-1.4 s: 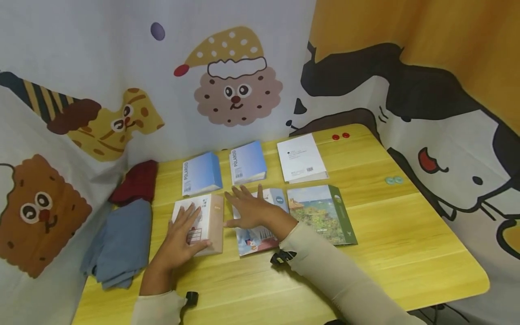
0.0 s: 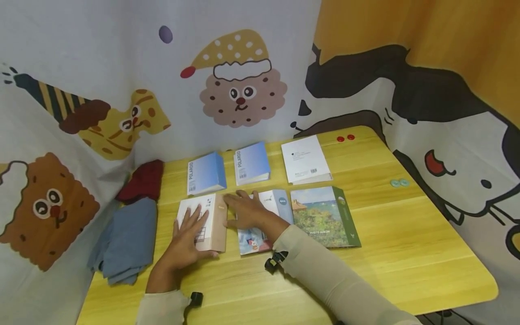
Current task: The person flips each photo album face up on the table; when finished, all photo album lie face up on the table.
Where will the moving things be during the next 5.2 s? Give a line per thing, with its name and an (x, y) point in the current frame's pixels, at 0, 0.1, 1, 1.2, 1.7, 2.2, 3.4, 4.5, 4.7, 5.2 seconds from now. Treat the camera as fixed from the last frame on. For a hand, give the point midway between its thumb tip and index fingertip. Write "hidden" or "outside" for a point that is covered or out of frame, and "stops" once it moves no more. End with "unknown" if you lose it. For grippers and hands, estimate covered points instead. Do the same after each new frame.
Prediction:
left hand: (214, 233) (214, 233) (207, 228) (207, 225) (204, 226) (192, 230) (197, 234) (272, 232) (277, 233) (277, 232)
right hand: (224, 209) (224, 209) (219, 205) (218, 202) (215, 203) (210, 220) (215, 230) (278, 196) stops

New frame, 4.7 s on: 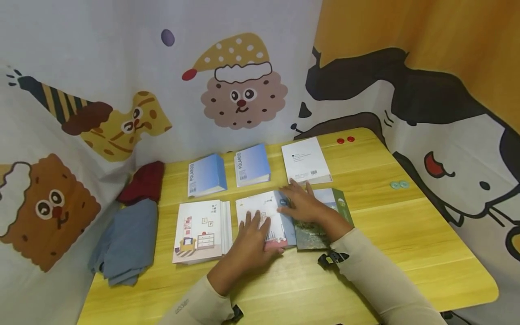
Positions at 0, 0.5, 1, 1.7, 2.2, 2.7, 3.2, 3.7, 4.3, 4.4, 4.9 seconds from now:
left hand: (277, 235) (277, 234) (271, 231) (265, 225) (259, 230) (253, 234) (274, 232) (321, 232) (334, 235) (335, 235) (338, 231)
right hand: (279, 199) (280, 200) (276, 196) (277, 193) (271, 218) (267, 227) (293, 205) (329, 194) (338, 195) (338, 195) (341, 187)

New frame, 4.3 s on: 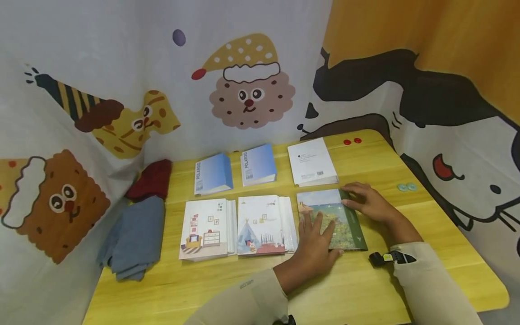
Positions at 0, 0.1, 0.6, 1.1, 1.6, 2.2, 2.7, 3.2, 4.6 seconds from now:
green landscape photo album: (330, 219) (331, 220) (339, 217) (346, 212) (334, 213) (330, 221) (329, 224) stops
left hand: (341, 236) (341, 236) (345, 231) (342, 228) (338, 228) (323, 234) (316, 236) (256, 199) (220, 176)
right hand: (344, 196) (345, 196) (348, 187) (354, 182) (340, 194) (333, 201) (329, 203) (310, 194) (238, 177)

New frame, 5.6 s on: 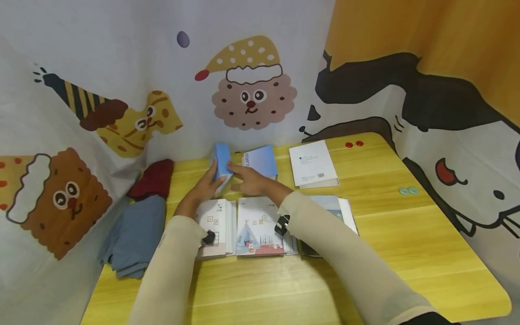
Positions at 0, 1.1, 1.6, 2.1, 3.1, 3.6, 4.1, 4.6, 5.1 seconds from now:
left hand: (220, 166) (201, 174) (226, 168) (259, 173) (258, 157) (251, 169) (269, 168) (311, 179) (317, 183)
right hand: (227, 176) (252, 169) (264, 162) (269, 165) (267, 160) (268, 166) (290, 151) (328, 154) (325, 164)

